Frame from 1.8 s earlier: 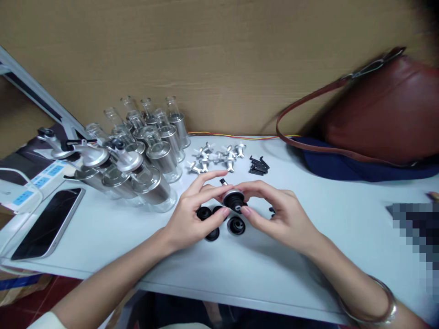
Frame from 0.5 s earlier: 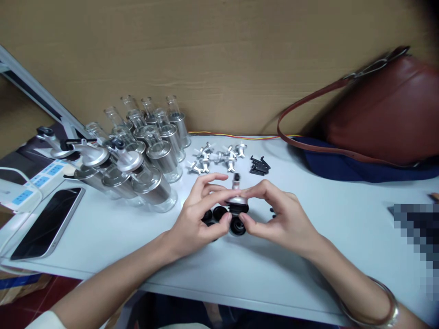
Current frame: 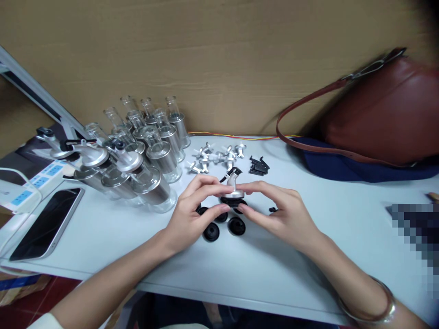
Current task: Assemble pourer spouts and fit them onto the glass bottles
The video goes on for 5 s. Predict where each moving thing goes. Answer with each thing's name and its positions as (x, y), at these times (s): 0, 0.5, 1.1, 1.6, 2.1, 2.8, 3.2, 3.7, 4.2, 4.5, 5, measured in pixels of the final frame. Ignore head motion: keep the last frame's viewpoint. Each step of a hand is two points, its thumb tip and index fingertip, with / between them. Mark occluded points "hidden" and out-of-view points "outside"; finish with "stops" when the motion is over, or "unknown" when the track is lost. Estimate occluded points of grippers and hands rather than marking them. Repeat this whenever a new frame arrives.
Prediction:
assembled silver pourer with black lever: (233, 192) (236, 191) (234, 193) (234, 202) (261, 170) (404, 199) hidden (319, 292) (297, 323) outside (437, 284)
glass bottle with steel sleeve: (163, 159) (163, 159) (163, 159) (163, 159) (161, 163) hidden outside (276, 245) (268, 236) (277, 240) (281, 245)
left hand: (227, 206)/(234, 191) (232, 212)/(237, 188) (228, 209)/(238, 189) (223, 218)/(235, 190) (152, 143)/(152, 132) unknown
right hand: (240, 201)/(237, 194) (239, 205)/(239, 197) (243, 201)/(239, 200) (252, 207)/(237, 203) (266, 183)/(267, 171) (374, 212)/(370, 192) unknown

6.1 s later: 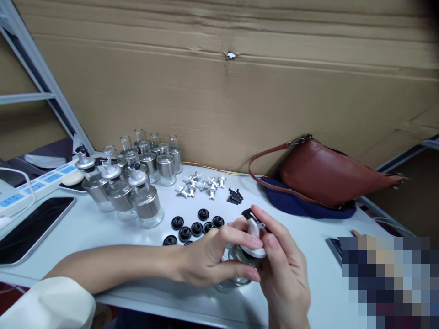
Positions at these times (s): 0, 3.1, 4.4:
assembled silver pourer with black lever: (253, 239) (155, 158) (155, 158)
glass bottle with steel sleeve: (236, 268) (161, 183) (161, 183)
black ribbed stopper: (170, 242) (170, 242) (184, 233)
left hand: (259, 280)/(259, 259) outside (179, 227)/(176, 232)
right hand: (265, 232)/(258, 212) (196, 200)/(225, 229) (186, 240)/(188, 233)

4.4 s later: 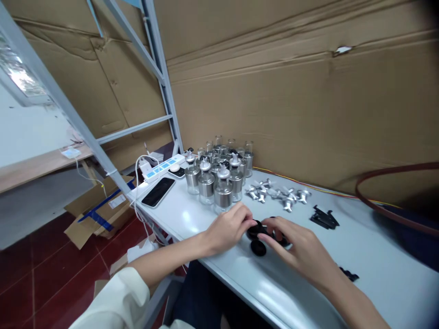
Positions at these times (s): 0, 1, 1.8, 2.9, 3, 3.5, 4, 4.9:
black ribbed stopper: (256, 229) (273, 205) (310, 210) (301, 200) (299, 199) (295, 205) (290, 220) (285, 218)
silver spout body: hidden hidden hidden (273, 298) (274, 294) (282, 268) (290, 273) (287, 250)
left hand: (256, 220)/(250, 225) (263, 209)/(260, 215) (268, 194)/(273, 197) (277, 321)/(276, 309) (276, 317)/(284, 310) (284, 257)/(281, 271) (288, 262)/(290, 272) (292, 240)/(292, 262)
right hand: (262, 232)/(263, 229) (277, 217)/(273, 215) (314, 209)/(302, 204) (309, 205)/(307, 206) (306, 207)/(303, 205) (303, 212)/(297, 210) (296, 220)/(286, 219) (340, 224)/(334, 229)

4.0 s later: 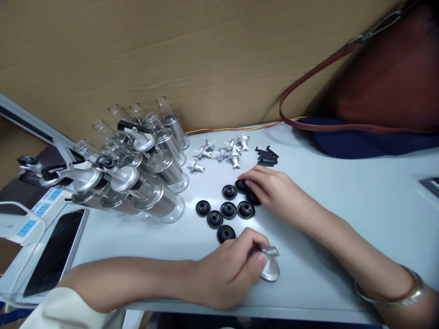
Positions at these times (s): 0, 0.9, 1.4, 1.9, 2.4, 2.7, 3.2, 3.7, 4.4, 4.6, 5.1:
silver spout body: (270, 265) (256, 238) (255, 236) (252, 240) (250, 240) (250, 240) (246, 242) (246, 247) (245, 245) (245, 244) (298, 216)
small black spout cap: hidden hidden (290, 201) (278, 212) (261, 222) (260, 224) (260, 229) (263, 233) (264, 236) (264, 236) (304, 192)
left hand: (264, 255)/(267, 258) (258, 227)/(264, 244) (254, 223)/(252, 228) (253, 223)/(250, 228) (249, 220)/(247, 230) (249, 222)/(249, 235) (243, 222)/(240, 222) (243, 225)/(249, 216) (273, 271)/(250, 217) (270, 266)/(248, 217) (263, 264)/(266, 251)
right hand: (247, 180)/(237, 181) (283, 164)/(278, 169) (289, 201)/(291, 204) (276, 220)/(281, 212) (260, 235)/(263, 223) (255, 238)/(263, 227) (261, 234)/(239, 222) (262, 234)/(231, 234) (261, 235)/(245, 243) (260, 234)/(249, 242) (304, 192)/(294, 206)

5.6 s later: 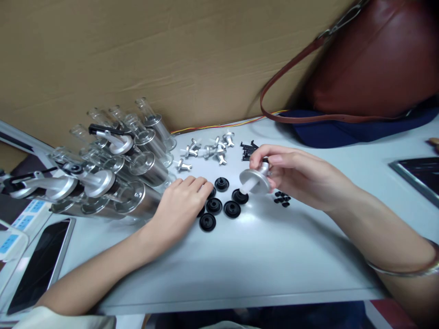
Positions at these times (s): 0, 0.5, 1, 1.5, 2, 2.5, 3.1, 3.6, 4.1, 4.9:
silver spout body: (256, 179) (251, 166) (239, 183) (223, 199) (218, 201) (220, 206) (220, 209) (219, 215) (224, 222) (221, 222)
black ribbed stopper: (210, 192) (223, 204) (207, 205) (210, 204) (208, 201) (207, 208) (209, 210) (208, 217) (213, 226) (210, 225)
left hand: (198, 191)/(208, 196) (209, 198)/(207, 207) (204, 198)/(199, 211) (202, 197)/(199, 211) (203, 200)/(201, 199) (206, 213)/(204, 202) (216, 220)/(206, 205) (215, 227)/(211, 216) (222, 235)/(221, 227) (219, 232)/(218, 226)
right hand: (258, 164)/(257, 169) (261, 162)/(262, 162) (246, 174)/(246, 178) (230, 201)/(236, 201) (230, 201)/(223, 207) (235, 201)/(228, 216) (232, 207)/(223, 214) (225, 218)/(221, 217) (221, 225)/(233, 228) (217, 223)/(228, 231)

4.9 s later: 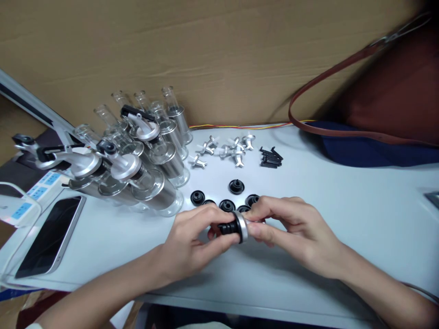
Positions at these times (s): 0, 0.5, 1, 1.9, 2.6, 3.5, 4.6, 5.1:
silver spout body: (243, 226) (247, 211) (238, 204) (239, 219) (236, 203) (237, 207) (238, 210) (242, 218)
black ribbed stopper: (230, 227) (242, 220) (238, 213) (239, 229) (236, 218) (234, 223) (235, 223) (239, 232)
black plastic lever: hidden hidden hidden hidden hidden hidden (271, 179) (254, 183)
left hand: (240, 236)/(240, 230) (232, 227)/(233, 210) (234, 215)/(227, 206) (234, 240)/(234, 223) (229, 224)/(231, 205) (242, 234)/(243, 210) (236, 226)/(248, 213) (243, 237)/(256, 221)
right hand: (241, 226)/(248, 236) (252, 199)/(241, 209) (242, 218)/(233, 206) (249, 241)/(247, 229) (236, 227)/(243, 213) (244, 218)/(245, 221) (277, 182)/(279, 185) (262, 186)/(265, 188)

